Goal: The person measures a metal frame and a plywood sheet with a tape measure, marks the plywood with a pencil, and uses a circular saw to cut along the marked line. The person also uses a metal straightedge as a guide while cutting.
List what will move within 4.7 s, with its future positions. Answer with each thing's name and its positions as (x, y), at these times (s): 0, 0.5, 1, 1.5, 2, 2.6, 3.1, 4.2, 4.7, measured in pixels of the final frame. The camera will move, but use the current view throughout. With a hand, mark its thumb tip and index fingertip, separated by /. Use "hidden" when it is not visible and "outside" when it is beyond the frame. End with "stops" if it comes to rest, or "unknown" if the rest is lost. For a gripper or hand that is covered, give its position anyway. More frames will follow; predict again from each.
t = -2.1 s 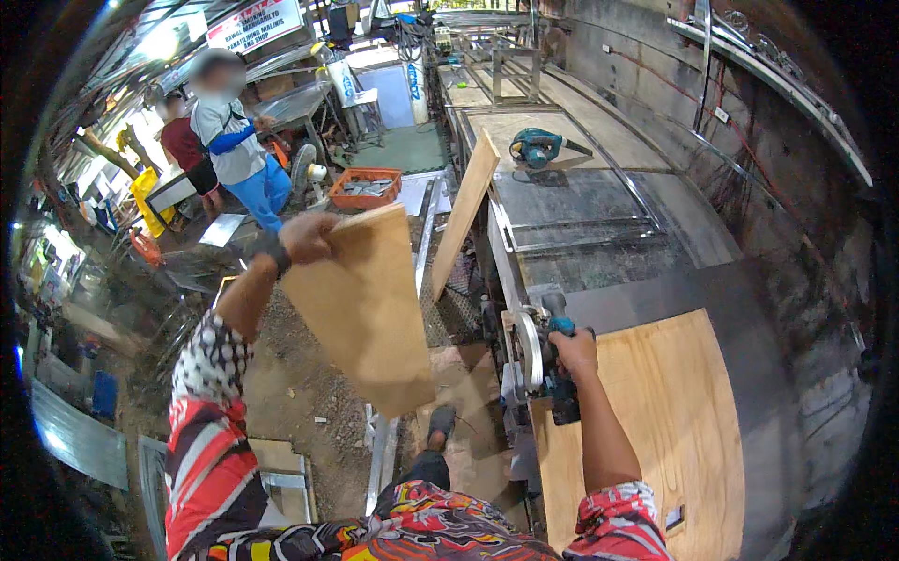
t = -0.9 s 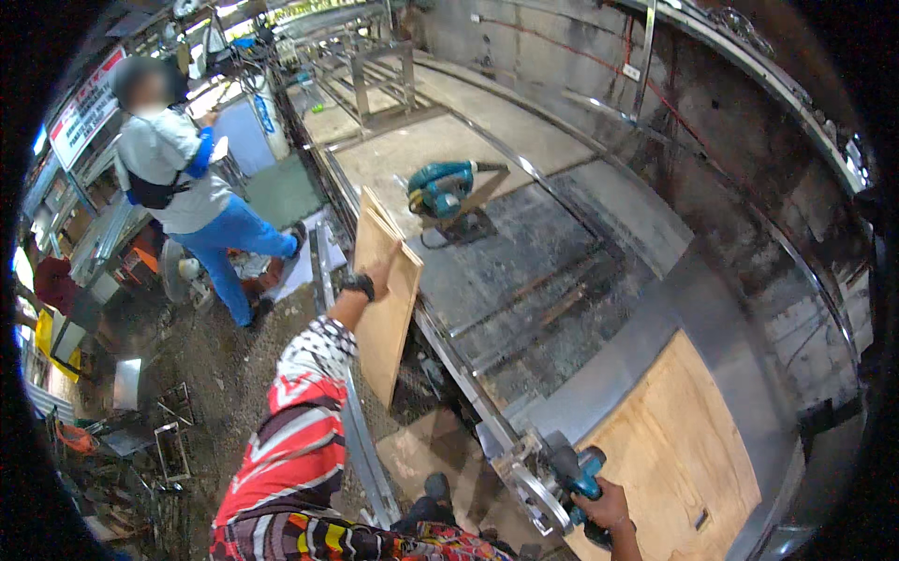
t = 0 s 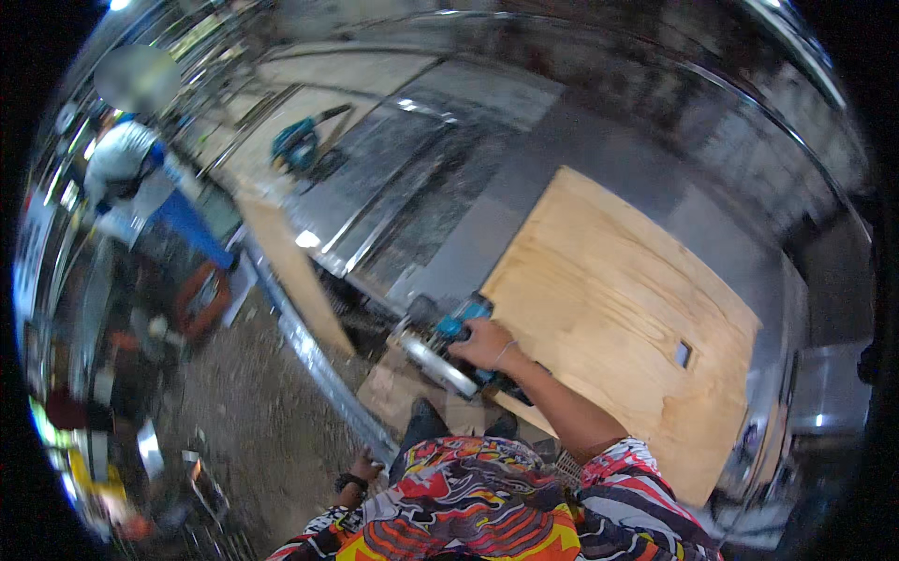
teal circular saw: (452, 345) (384, 412) (297, 490) outside (247, 321) (397, 203) (406, 201) (436, 204) (436, 204)
left hand: (388, 462)/(368, 439) (422, 532)/(410, 526) (486, 559)/(480, 558) (459, 556)/(459, 556) (355, 523)/(354, 521) (297, 437)/(297, 435) (285, 382)/(287, 380) (466, 379)/(466, 378) (461, 358)/(464, 362)
right hand: (450, 350)/(467, 334) (393, 389)/(401, 382) (298, 467)/(305, 464) outside (272, 327)/(283, 319) (409, 194)/(415, 201) (413, 189)/(439, 203) (582, 544)/(594, 538) (583, 531)/(594, 524)

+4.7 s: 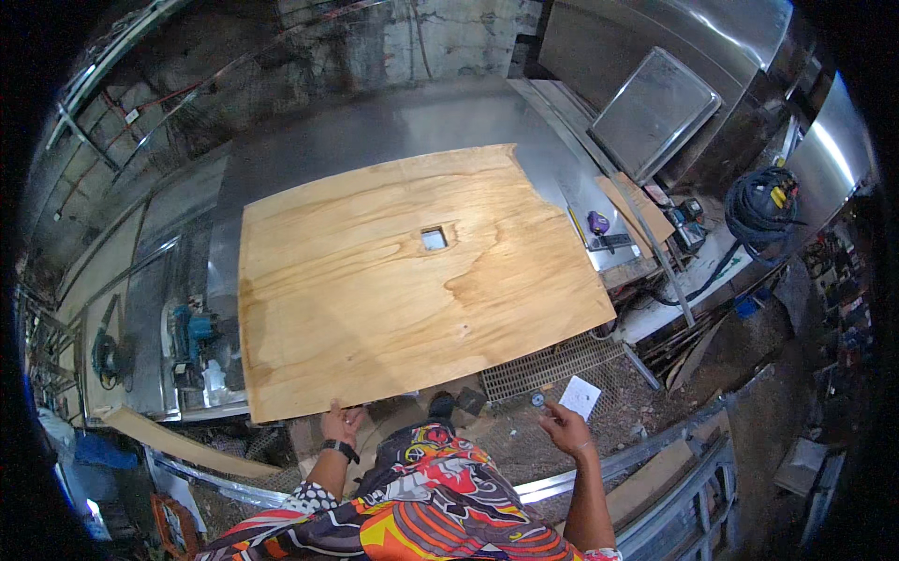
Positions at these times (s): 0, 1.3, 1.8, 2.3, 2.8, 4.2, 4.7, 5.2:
purple and yellow tape measure: (597, 223) (597, 223) (597, 216) (600, 200) (467, 402) outside outside outside
left hand: (330, 399)/(339, 399) (549, 270)/(569, 260) (479, 419)/(466, 409) (582, 466)/(574, 473) (565, 480)/(562, 478) outside outside outside
right hand: (541, 421)/(548, 407) (588, 281)/(585, 256) (593, 225)/(600, 210) (578, 217)/(574, 209) (476, 390)/(439, 409) outside outside outside

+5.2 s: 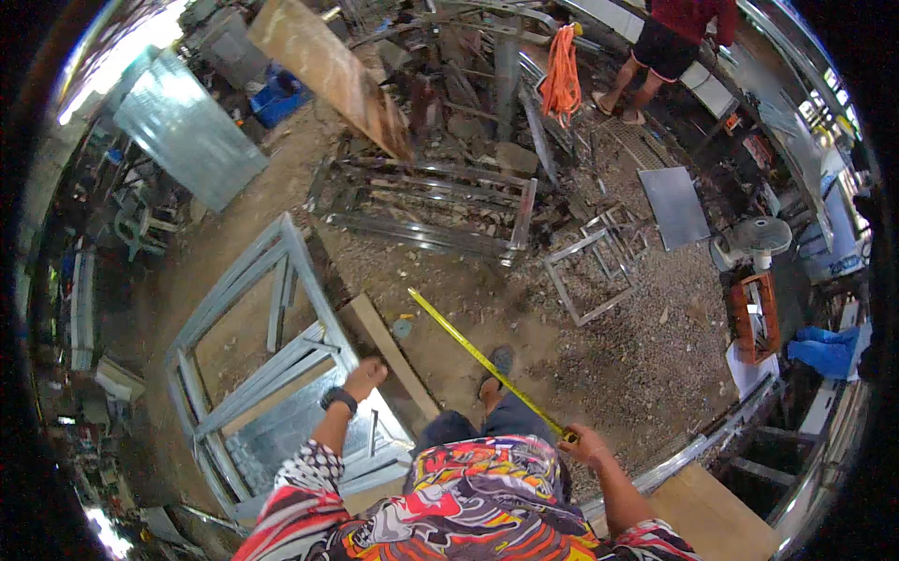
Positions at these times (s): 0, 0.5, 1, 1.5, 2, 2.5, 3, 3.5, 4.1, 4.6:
purple and yellow tape measure: (570, 439) (520, 385) (486, 345) (486, 342) (487, 337) (488, 335) (489, 336) (491, 333) (493, 332) (493, 325)
left hand: (385, 369)/(375, 361) (413, 353)/(408, 346) (389, 350)/(384, 338) (391, 346)/(387, 334) stops
right hand: (558, 449)/(566, 434) (506, 382)/(520, 383) (479, 340)/(488, 344) (479, 336)/(490, 339) (480, 332)/(489, 335) (481, 331)/(491, 333) (483, 332)/(492, 334) (484, 329)/(494, 332) (489, 329)/(494, 331) (489, 318)/(492, 323)

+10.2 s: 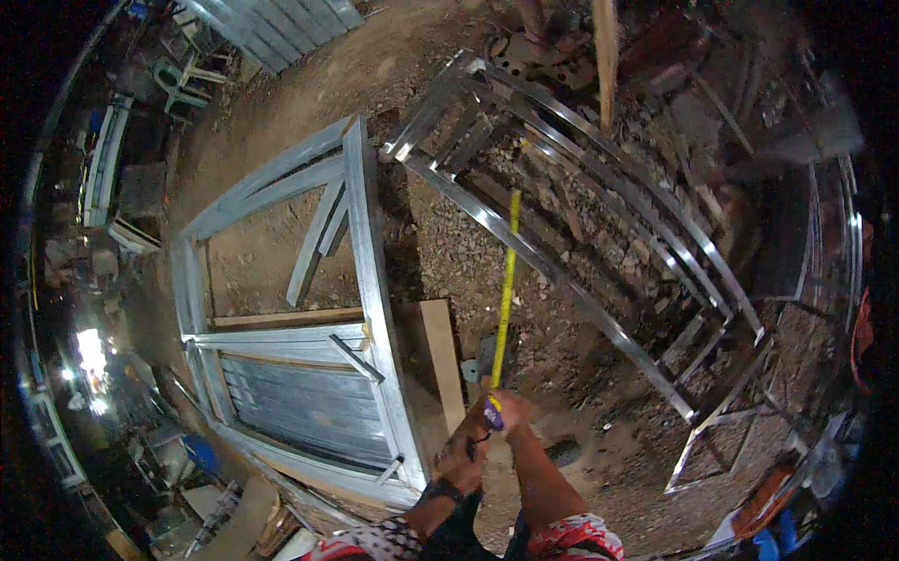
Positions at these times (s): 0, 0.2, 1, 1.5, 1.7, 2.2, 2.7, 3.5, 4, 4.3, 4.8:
purple and yellow tape measure: (493, 412) (467, 404) (391, 290) (387, 267) (385, 270) (392, 271) (392, 267) (394, 280) (392, 278) (391, 278) (392, 416)
left hand: (479, 448)/(468, 428) (461, 393)/(456, 382) (390, 267)/(394, 270) (389, 246)/(388, 241) (386, 248)/(385, 243) (389, 249)/(392, 250) (389, 249)/(391, 247) (390, 261)/(390, 260) (390, 259)/(390, 257) (388, 263)/(389, 263) (395, 392)/(394, 396)
right hand: (491, 401)/(495, 396) (471, 395)/(478, 390) (471, 400)/(482, 371) (470, 382)/(475, 362) (469, 382)/(473, 361) (472, 385)/(470, 362) (469, 363)/(473, 353) (469, 374)/(474, 366) (470, 378)/(475, 364) (485, 394)/(492, 374) (581, 488)/(597, 473)

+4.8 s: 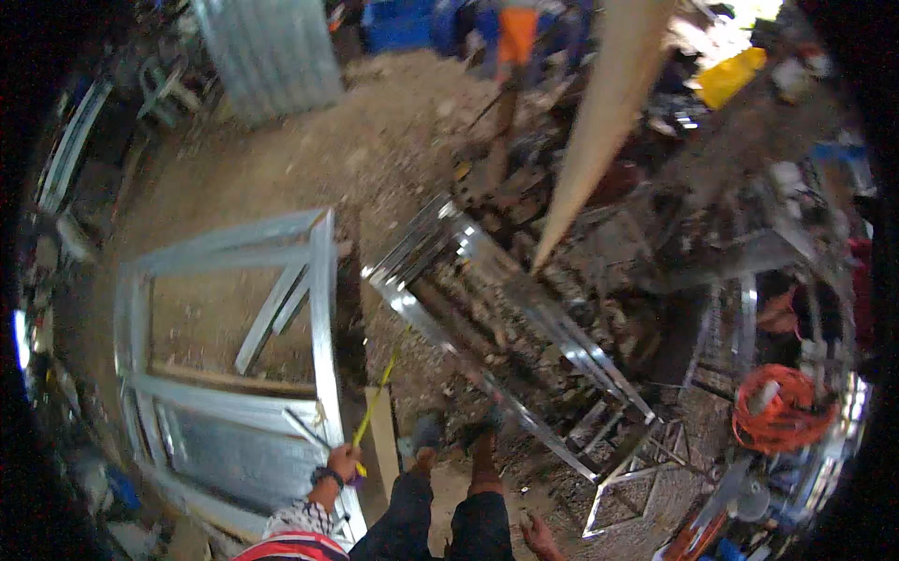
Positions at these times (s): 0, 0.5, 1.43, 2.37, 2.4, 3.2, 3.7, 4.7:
purple and yellow tape measure: (354, 468) (408, 552) outside outside outside outside outside outside
left hand: (357, 448)/(354, 452) (390, 472)/(380, 453) outside outside outside outside outside outside
right hand: (518, 519)/(529, 509) (479, 558)/(487, 546) outside outside outside outside outside outside

